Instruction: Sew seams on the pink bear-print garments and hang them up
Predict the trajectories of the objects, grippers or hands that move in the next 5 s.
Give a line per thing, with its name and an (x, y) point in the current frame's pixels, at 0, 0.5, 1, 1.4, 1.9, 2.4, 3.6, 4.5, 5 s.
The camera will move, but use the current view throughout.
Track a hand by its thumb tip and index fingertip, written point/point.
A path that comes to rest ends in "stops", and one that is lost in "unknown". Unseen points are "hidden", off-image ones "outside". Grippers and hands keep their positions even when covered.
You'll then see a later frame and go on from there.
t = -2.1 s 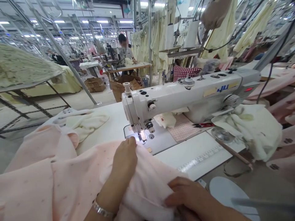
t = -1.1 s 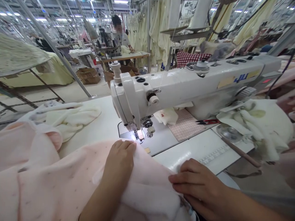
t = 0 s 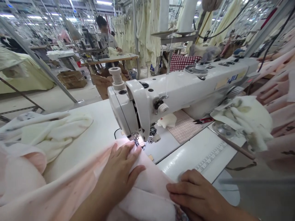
pink bear-print garment: (78, 187) (100, 195) (109, 194) (81, 206) (64, 178) (54, 176) hidden hidden hidden
left hand: (139, 164)/(141, 148) (172, 205)/(175, 201) (176, 196)/(180, 192) (154, 182)/(144, 163) (128, 145)/(127, 136) (123, 145)/(121, 136) outside outside unknown
right hand: (182, 207)/(171, 199) (191, 200)/(190, 197) (189, 192)/(183, 188) (190, 195)/(185, 194) (146, 164)/(145, 162) (146, 162)/(146, 160) outside/(183, 220) (188, 183)/(181, 182) unknown

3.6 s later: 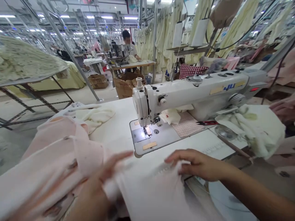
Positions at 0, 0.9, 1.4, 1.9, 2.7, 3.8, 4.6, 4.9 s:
pink bear-print garment: (78, 175) (102, 175) (105, 180) (9, 187) (101, 156) (117, 159) (104, 151) (100, 140)
left hand: (121, 165)/(127, 158) (107, 162)/(113, 158) (71, 102)/(74, 104) (95, 162)/(99, 157) (150, 150)/(148, 139) unknown
right hand: (180, 171)/(170, 170) (175, 149)/(170, 146) (215, 149)/(203, 141) outside (181, 173)/(177, 177) (174, 165)/(170, 166) (168, 164)/(165, 164) (154, 143)/(152, 144)

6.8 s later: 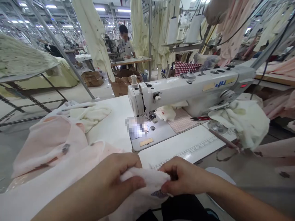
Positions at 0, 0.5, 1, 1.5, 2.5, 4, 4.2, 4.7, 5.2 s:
pink bear-print garment: (78, 169) (74, 179) (98, 178) (98, 161) (103, 160) (100, 154) (100, 153) (99, 158) (99, 155)
left hand: (142, 177)/(137, 183) (141, 167)/(147, 160) (115, 142)/(121, 146) (130, 136)/(134, 138) (138, 133)/(136, 136) (144, 143)/(143, 134) (144, 146)/(144, 136) (142, 163)/(146, 148) (143, 146)/(145, 136)
right hand: (165, 196)/(157, 190) outside/(147, 154) unknown

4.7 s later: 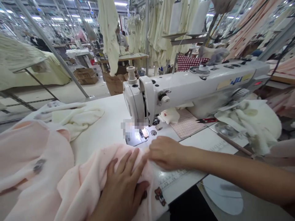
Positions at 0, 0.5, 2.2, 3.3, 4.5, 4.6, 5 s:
pink bear-print garment: (85, 178) (86, 173) (99, 156) (84, 150) (79, 163) (79, 163) (79, 156)
left hand: (142, 179)/(146, 159) (143, 157)/(144, 143) (139, 139)/(141, 138) (136, 136)/(136, 133) (138, 153)/(139, 152) (137, 152)/(139, 149) (137, 150)/(139, 148)
right hand: (150, 160)/(146, 160) (152, 131)/(154, 131) (151, 130)/(154, 131) (148, 145)/(147, 141) (143, 160)/(144, 155) (144, 160)/(145, 153) (144, 164)/(146, 155)

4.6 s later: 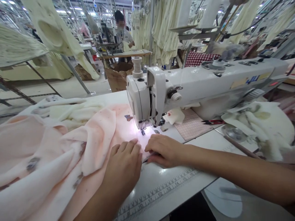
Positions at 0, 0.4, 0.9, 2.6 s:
pink bear-print garment: (76, 163) (76, 155) (80, 153) (87, 149)
left hand: (139, 153)/(141, 149) (139, 150)/(141, 148) (141, 141)/(141, 138) (136, 148)/(139, 138)
right hand: (147, 161)/(147, 154) (146, 166)/(148, 156) (149, 160)/(148, 147) (158, 126)/(156, 127)

